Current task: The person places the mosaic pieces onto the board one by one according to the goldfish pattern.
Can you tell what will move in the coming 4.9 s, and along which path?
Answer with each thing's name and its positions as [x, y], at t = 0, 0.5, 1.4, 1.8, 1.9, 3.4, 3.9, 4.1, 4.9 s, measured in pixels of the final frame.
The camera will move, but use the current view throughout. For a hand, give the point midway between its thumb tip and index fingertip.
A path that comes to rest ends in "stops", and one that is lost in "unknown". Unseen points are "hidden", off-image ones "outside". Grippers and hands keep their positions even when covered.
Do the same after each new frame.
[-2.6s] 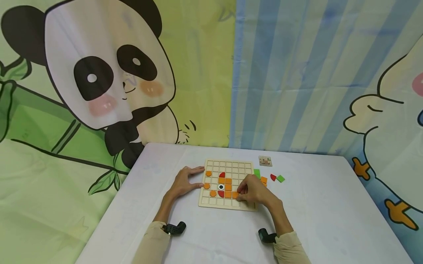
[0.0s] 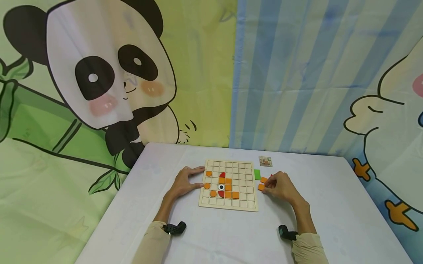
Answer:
orange square tile: [261, 187] [258, 187] [248, 189] [244, 190] [244, 189] [236, 188] stops
right hand: [263, 190] [260, 190] [249, 192] [245, 192] [244, 192] [237, 190] [238, 189] [246, 185] [263, 182]

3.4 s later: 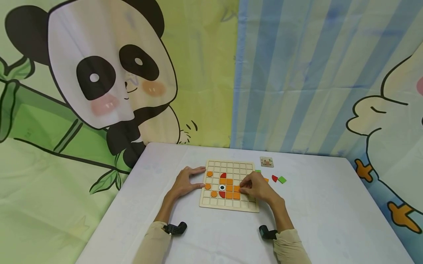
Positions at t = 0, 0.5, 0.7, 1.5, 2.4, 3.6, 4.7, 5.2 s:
orange square tile: [266, 180] [266, 180] [266, 181] [265, 181] [265, 182] [257, 183] [241, 182] [239, 183]
right hand: [238, 190] [239, 189] [247, 186] [264, 183] [267, 184] [258, 185] [242, 185] [240, 184]

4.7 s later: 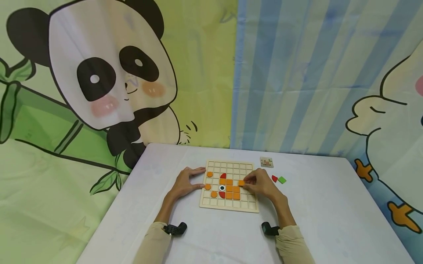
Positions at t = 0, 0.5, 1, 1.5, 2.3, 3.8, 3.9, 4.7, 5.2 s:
red quarter-circle tile: [274, 178] [274, 178] [274, 178] [274, 178] [274, 178] [256, 188] [254, 189] [246, 193] [246, 196]
right hand: [242, 185] [240, 185] [237, 184] [239, 183] [271, 181] [256, 191] [255, 192] [246, 194] [246, 198]

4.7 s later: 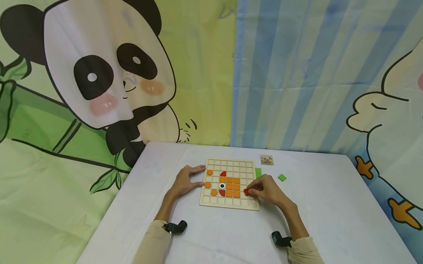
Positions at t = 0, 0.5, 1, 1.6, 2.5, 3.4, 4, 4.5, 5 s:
right hand: [246, 192] [246, 197] [245, 197] [243, 198] [242, 196] [243, 199] [241, 199] [256, 188] [279, 181]

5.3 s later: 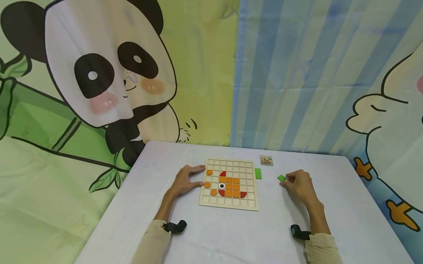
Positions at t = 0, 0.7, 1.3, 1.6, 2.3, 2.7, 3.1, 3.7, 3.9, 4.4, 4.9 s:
green square tile: [282, 178] [280, 178] [268, 178] [262, 177] [254, 176] [252, 175] stops
right hand: [283, 181] [282, 182] [270, 179] [264, 179] [255, 178] [253, 177] [252, 177] [253, 176] [257, 176] [259, 177] [261, 178]

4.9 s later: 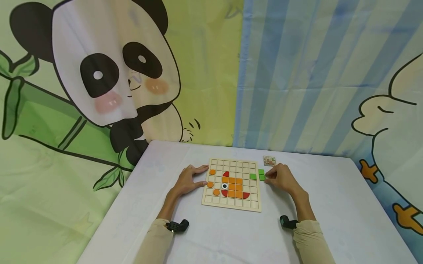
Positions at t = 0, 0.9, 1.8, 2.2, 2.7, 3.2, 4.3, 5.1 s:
green square tile: [262, 177] [262, 178] [253, 176] [247, 176] stops
right hand: [264, 179] [263, 180] [254, 178] [248, 177] [247, 177] [250, 175] [262, 173] [254, 171]

